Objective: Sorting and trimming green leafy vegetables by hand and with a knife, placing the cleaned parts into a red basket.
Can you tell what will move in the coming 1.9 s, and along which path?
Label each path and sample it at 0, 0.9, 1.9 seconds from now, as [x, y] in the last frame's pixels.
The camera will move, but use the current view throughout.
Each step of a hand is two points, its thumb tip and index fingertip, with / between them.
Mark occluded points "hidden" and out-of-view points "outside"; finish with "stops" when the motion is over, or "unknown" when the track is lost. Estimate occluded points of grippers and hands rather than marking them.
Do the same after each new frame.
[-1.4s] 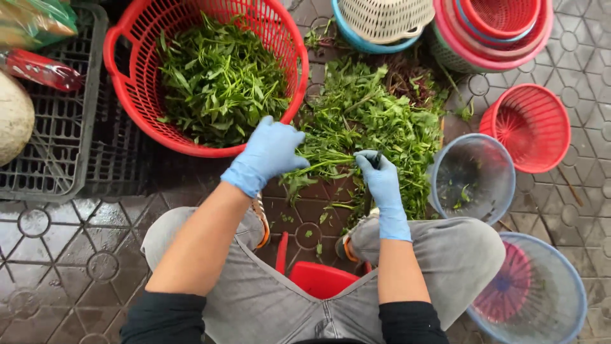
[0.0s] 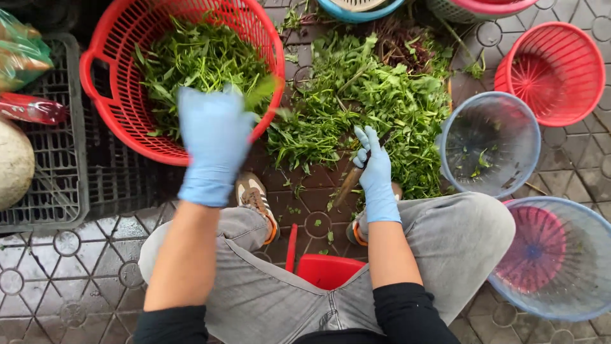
knife: [355, 174] [348, 138] [361, 174]
handful of leafy green stems: hidden [289, 143] [305, 136]
left hand: [246, 114]/[234, 106] [273, 155]/[266, 132] [280, 136]/[281, 143]
right hand: [371, 129]/[365, 127] [331, 142]/[332, 138] [395, 135]/[380, 141]

